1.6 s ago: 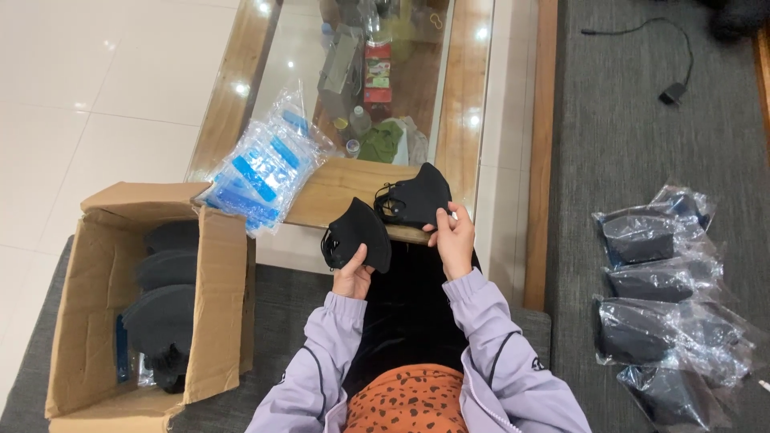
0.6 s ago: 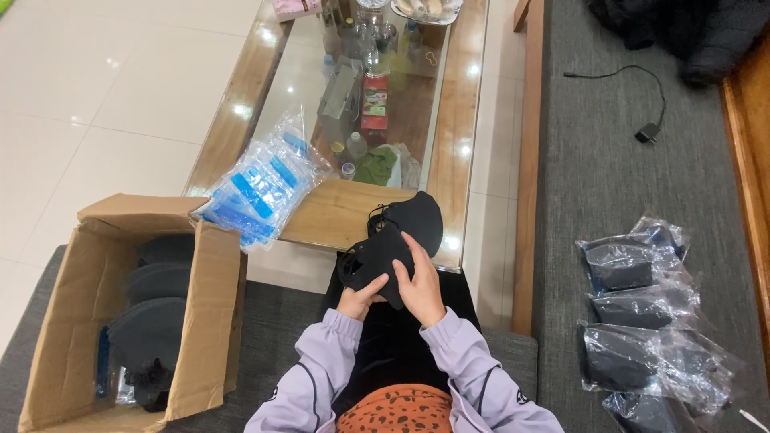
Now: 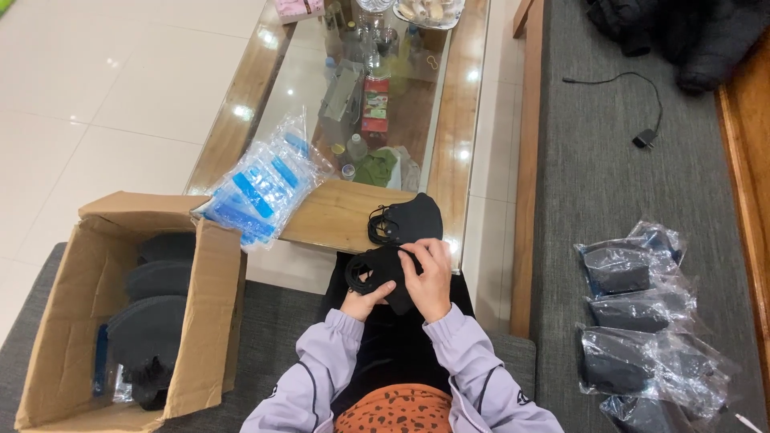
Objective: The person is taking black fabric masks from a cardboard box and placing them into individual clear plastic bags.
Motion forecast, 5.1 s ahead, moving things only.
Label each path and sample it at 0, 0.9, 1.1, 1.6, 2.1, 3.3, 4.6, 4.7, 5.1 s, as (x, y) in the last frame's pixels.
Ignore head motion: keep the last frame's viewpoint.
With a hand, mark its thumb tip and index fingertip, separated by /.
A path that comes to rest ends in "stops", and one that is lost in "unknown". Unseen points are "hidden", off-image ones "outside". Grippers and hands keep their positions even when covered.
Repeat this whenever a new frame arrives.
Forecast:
stack of black fabric masks: (379, 274) (360, 260) (360, 259) (361, 261) (351, 257) (372, 263) (364, 270) (360, 265) (354, 266)
black fabric mask: hidden (381, 246) (383, 245) (395, 221) (405, 217) (412, 220) stops
left hand: (396, 281)/(384, 268) (377, 267)/(370, 258) (378, 270)/(371, 261) (366, 264)/(366, 258) (354, 262)/(360, 256) (383, 265)/(376, 260) (380, 274)/(374, 267) (372, 269)/(370, 264) (377, 275)/(354, 271)
right hand: (403, 250)/(401, 248) (384, 270)/(385, 261) (391, 267)/(389, 259) (416, 240)/(416, 235) (422, 236)/(422, 233) (392, 265)/(406, 236) (387, 258)/(392, 253) (381, 266)/(386, 254) (387, 263)/(391, 257)

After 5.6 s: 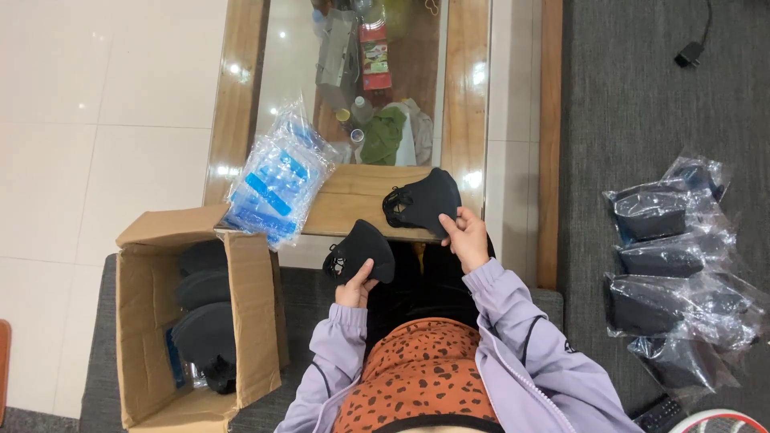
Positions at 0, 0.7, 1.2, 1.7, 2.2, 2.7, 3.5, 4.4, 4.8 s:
stack of black fabric masks: (361, 253) (371, 251) (388, 253) (397, 254) (400, 264) (375, 254) (375, 255) (378, 267) (381, 268)
black fabric mask: hidden hidden hidden hidden hidden (395, 240) (393, 240) (425, 204) (422, 206)
left hand: (373, 255)/(354, 267) (382, 261)/(376, 254) (397, 256)/(394, 247) (406, 262)/(397, 248) (412, 266)/(406, 255) (394, 255)/(386, 245) (395, 259)/(388, 250) (389, 272)/(373, 269) (392, 277)/(382, 264)
right hand: (442, 218)/(444, 216) (439, 219)/(449, 203) (417, 236)/(418, 213) (415, 245)/(415, 217) (421, 240)/(421, 232) (403, 258)/(404, 249) (409, 256)/(405, 247) (446, 218)/(454, 202) (442, 217)/(448, 197)

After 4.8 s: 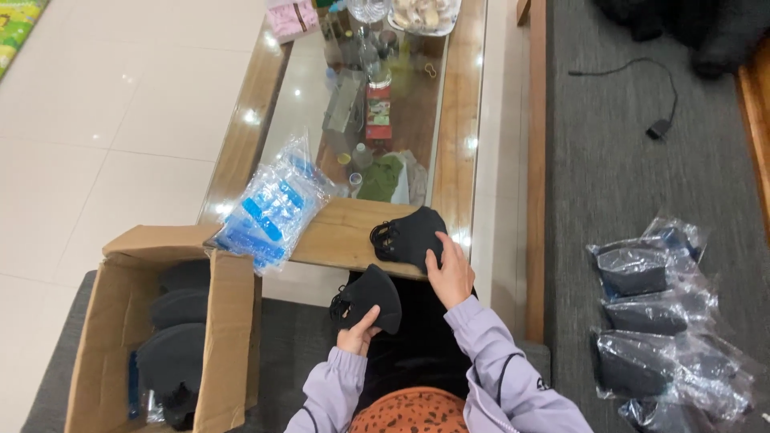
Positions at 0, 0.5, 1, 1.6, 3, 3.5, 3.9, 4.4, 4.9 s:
stack of black fabric masks: (367, 301) (386, 292) (377, 290) (381, 298) (362, 287) (361, 288) (361, 285) (363, 285) (371, 288)
black fabric mask: hidden hidden hidden hidden (378, 274) (371, 278) (411, 239) stops
left hand: (377, 310)/(368, 298) (392, 300)/(393, 287) (389, 301)/(388, 284) (396, 305)/(394, 288) (382, 299)/(377, 284) (381, 296)/(374, 286) (370, 294)/(370, 284) (372, 293)/(371, 282) (384, 300)/(377, 284)
right hand: (431, 251)/(437, 234) (431, 251)/(438, 233) (398, 291)/(404, 265) (397, 279)/(392, 267) (389, 296)/(389, 287) (391, 290)/(386, 287) (434, 258)/(435, 254) (434, 255)/(446, 240) (424, 258)/(430, 240)

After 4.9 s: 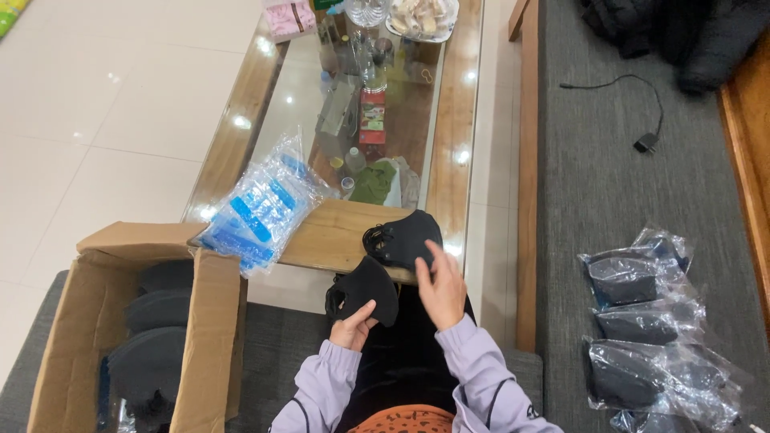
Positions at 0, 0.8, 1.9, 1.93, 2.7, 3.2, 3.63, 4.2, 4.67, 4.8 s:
black fabric mask: hidden hidden (371, 276) (371, 276) (384, 265) (407, 243) stops
left hand: (376, 304)/(369, 288) (391, 302)/(382, 295) (374, 293)/(370, 286) (374, 293)/(370, 286) (373, 293)/(365, 293) (365, 294)/(363, 290) (367, 291)/(366, 290) (384, 296)/(375, 293) (393, 301)/(385, 297) (395, 302)/(387, 299)
right hand: (419, 262)/(426, 244) (389, 284)/(387, 258) (379, 300)/(376, 292) (380, 300)/(377, 292) (407, 273)/(405, 264) (432, 255)/(438, 250) (428, 256)/(435, 245) (383, 288)/(387, 261) (390, 285)/(390, 256) (392, 282)/(386, 261)

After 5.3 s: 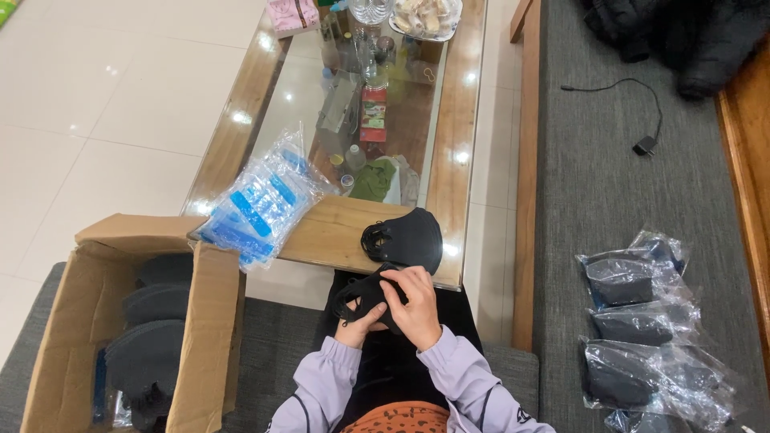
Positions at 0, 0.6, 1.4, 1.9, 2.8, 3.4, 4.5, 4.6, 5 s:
stack of black fabric masks: (365, 297) (353, 285) (355, 285) (353, 286) (354, 282) (358, 286) (369, 295) stops
black fabric mask: hidden (369, 271) (370, 272) (366, 273) (404, 241) stops
left hand: (389, 301)/(383, 294) (369, 290)/(367, 278) (372, 293)/(369, 279) (377, 294)/(368, 279) (364, 288)/(356, 280) (371, 290)/(363, 282) (385, 304)/(385, 294) (386, 305)/(386, 292) (381, 300)/(381, 288)
right hand: (384, 282)/(380, 276) (376, 296)/(373, 286) (386, 294)/(382, 281) (387, 295)/(377, 290) (428, 255)/(437, 247) (426, 253)/(430, 241) (389, 274)/(382, 259) (389, 273)/(383, 267) (382, 282)/(382, 275)

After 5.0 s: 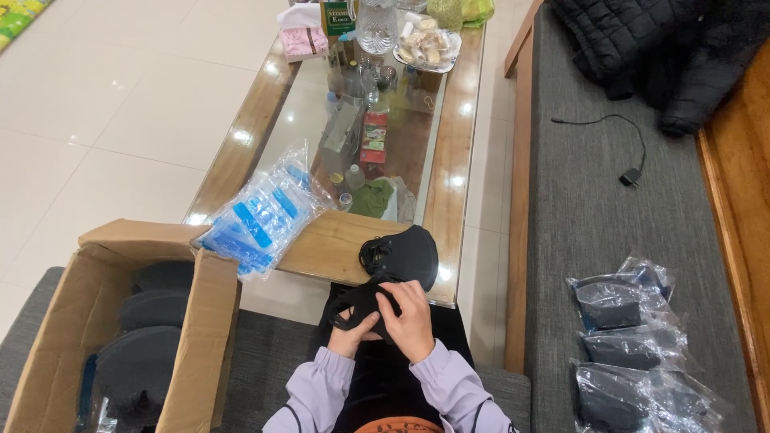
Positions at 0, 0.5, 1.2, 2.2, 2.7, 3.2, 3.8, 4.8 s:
stack of black fabric masks: (363, 303) (351, 297) (352, 294) (351, 297) (352, 301) (350, 296) (353, 295) (366, 303)
black fabric mask: hidden (367, 283) (367, 282) (368, 282) (365, 287) (396, 251) (403, 255) (404, 257)
left hand: (377, 314)/(378, 302) (364, 304)/(364, 294) (367, 307)/(365, 295) (368, 308)/(364, 294) (374, 309)/(365, 298) (362, 303)/(355, 292) (364, 304)/(356, 292) (382, 311)/(376, 304)
right hand: (380, 294)/(381, 287) (372, 308)/(371, 297) (378, 306)/(371, 298) (380, 304)/(378, 295) (382, 297)/(376, 292) (417, 271)/(422, 259) (425, 271)/(436, 255) (385, 299)/(386, 274)

